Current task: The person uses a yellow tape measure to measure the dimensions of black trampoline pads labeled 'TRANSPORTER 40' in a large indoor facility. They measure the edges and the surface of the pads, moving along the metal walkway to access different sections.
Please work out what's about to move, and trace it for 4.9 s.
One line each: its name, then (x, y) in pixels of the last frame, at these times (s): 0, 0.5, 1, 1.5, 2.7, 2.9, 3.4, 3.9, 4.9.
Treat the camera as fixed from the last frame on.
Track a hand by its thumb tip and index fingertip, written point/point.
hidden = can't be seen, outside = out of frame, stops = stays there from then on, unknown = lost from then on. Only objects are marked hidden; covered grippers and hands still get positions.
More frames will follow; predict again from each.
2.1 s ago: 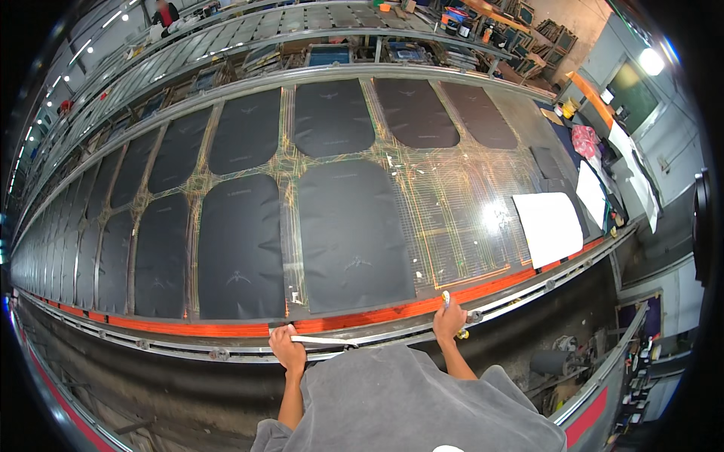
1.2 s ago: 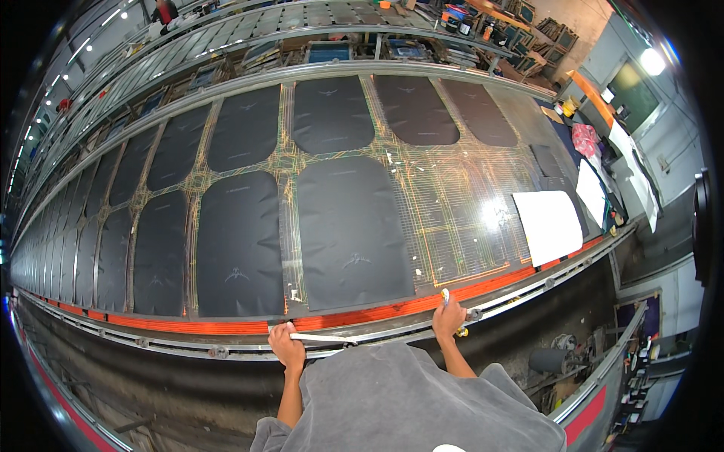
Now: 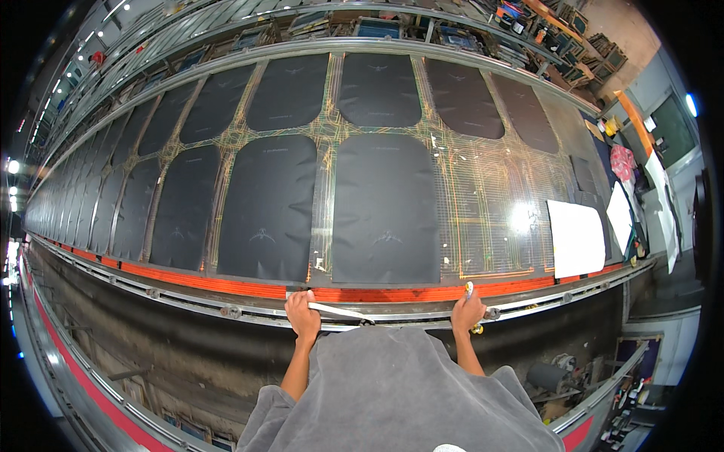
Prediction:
yellow and white tape measure: (348, 314) (351, 315) (349, 314) (348, 328) (342, 347) (316, 384) (299, 359) (217, 358) (199, 309)
left hand: (313, 294)/(310, 295) (312, 294)/(310, 294) (313, 294)/(311, 295) (312, 297)/(311, 301) (300, 362)/(309, 355) (315, 400)/(313, 401) (246, 401)/(256, 398) (201, 332)/(224, 345) (183, 305)/(183, 312)
right hand: (466, 293)/(470, 292) (466, 293)/(469, 292) (467, 293)/(469, 294) (469, 292)/(472, 291) (435, 353)/(438, 346) (417, 375)/(418, 374) (317, 352)/(323, 346) (212, 337)/(209, 336) (308, 171)/(309, 169)

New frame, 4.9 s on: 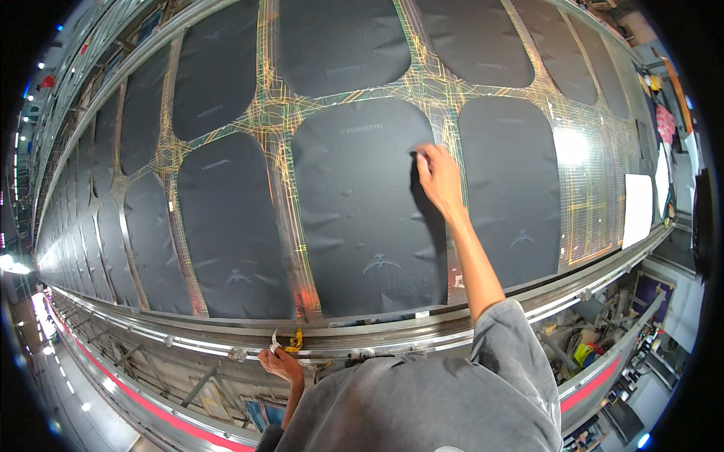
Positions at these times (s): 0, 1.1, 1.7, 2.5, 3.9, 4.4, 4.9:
yellow and white tape measure: (294, 341) (296, 342) (296, 343) (296, 342) (285, 318) stops
left hand: (275, 347)/(277, 353) (275, 346)/(279, 353) (276, 345)/(282, 352) (275, 344)/(280, 352) (269, 326)/(272, 325) (270, 329)/(268, 329) (268, 330)/(269, 331)
right hand: (422, 158)/(418, 152) (301, 174)/(296, 173) (405, 132)/(402, 124) (320, 242)/(314, 229) (473, 292)/(487, 289) (473, 295)/(482, 294) (471, 297)/(475, 299)

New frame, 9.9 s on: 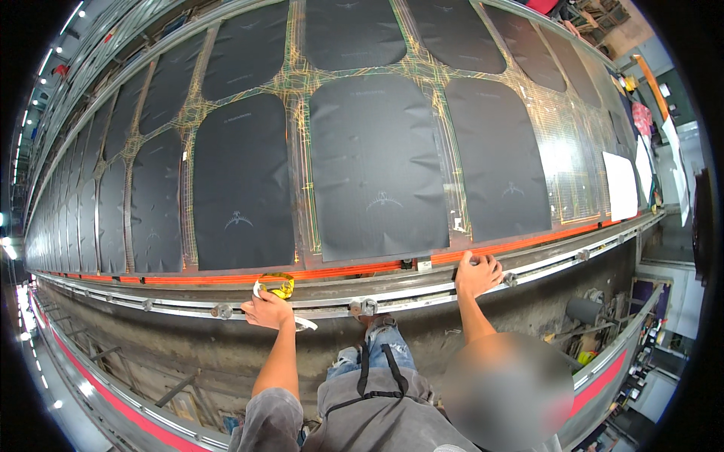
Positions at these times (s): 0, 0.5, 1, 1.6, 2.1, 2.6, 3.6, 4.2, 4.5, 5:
yellow and white tape measure: (279, 287) (280, 286) (279, 286) (277, 285) (276, 285) (282, 322) (401, 345) (421, 317) (390, 295) (371, 262)
left hand: (260, 291)/(259, 294) (259, 291)/(259, 294) (258, 290)/(259, 296) (256, 289)/(255, 292) (253, 288)/(256, 294) (255, 325)/(258, 310) (491, 385)/(492, 389) (404, 307)/(388, 312) (379, 287)/(366, 288) (358, 234)/(358, 235)
right hand: (471, 254)/(473, 262) (470, 254)/(474, 261) (470, 253)/(474, 261) (469, 253)/(474, 260) (469, 252)/(474, 259) (471, 249)/(475, 249) (509, 366)/(445, 384) (473, 339)/(473, 326) (390, 283)/(379, 279) (375, 266)/(373, 274)

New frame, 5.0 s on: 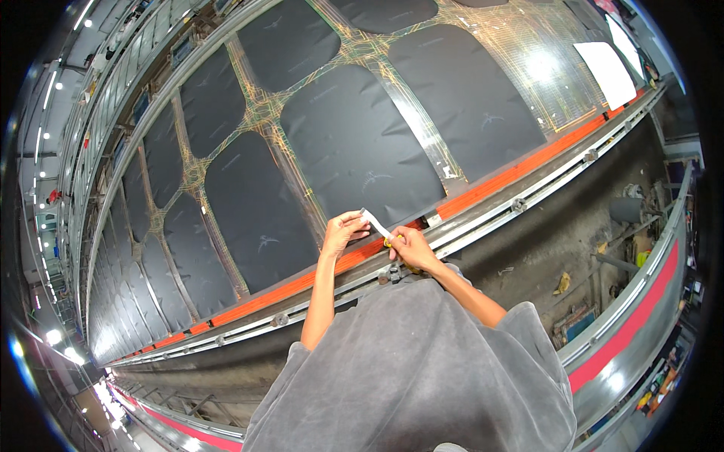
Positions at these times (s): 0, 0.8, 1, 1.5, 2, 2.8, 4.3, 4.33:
yellow and white tape measure: (384, 235) (374, 225) (374, 224) (373, 222) (374, 225) (377, 228) (401, 245) (401, 245)
left hand: (363, 216)/(365, 216) (359, 202)/(359, 203) (360, 200)/(359, 203) (360, 198)/(358, 202) (359, 199)/(358, 202) (358, 199)/(357, 201) (391, 184)/(387, 190) (391, 184)/(387, 190)
right hand: (388, 237)/(390, 244) (379, 230)/(386, 223) (377, 229)/(385, 225) (378, 229)/(384, 226) (378, 232)/(385, 230) (382, 237)/(390, 237) (408, 224)/(416, 221) (408, 224)/(416, 220)

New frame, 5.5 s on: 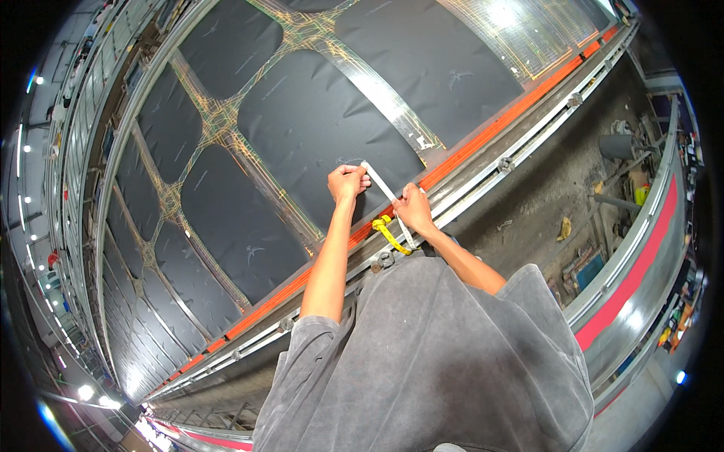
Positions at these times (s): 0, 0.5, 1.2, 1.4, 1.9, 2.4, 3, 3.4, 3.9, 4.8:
yellow and white tape measure: (390, 231) (389, 229) (389, 230) (389, 230) (389, 230) (390, 225) (366, 253) (374, 304) (330, 383) (256, 396)
left hand: (365, 165)/(361, 170) (366, 166)/(362, 170) (366, 165)/(362, 170) (366, 165)/(361, 170) (366, 165)/(361, 170) (365, 179)/(362, 183) (354, 238)/(357, 234) (317, 301)/(315, 287) outside (266, 409)/(266, 405)
right hand: (395, 201)/(404, 198) (396, 201)/(405, 200) (397, 200)/(406, 199) (396, 200)/(405, 200) (396, 201)/(405, 200) (397, 210)/(401, 201) (376, 284)/(372, 283) (355, 329)/(352, 323) (343, 342)/(338, 339) (265, 410)/(266, 409)

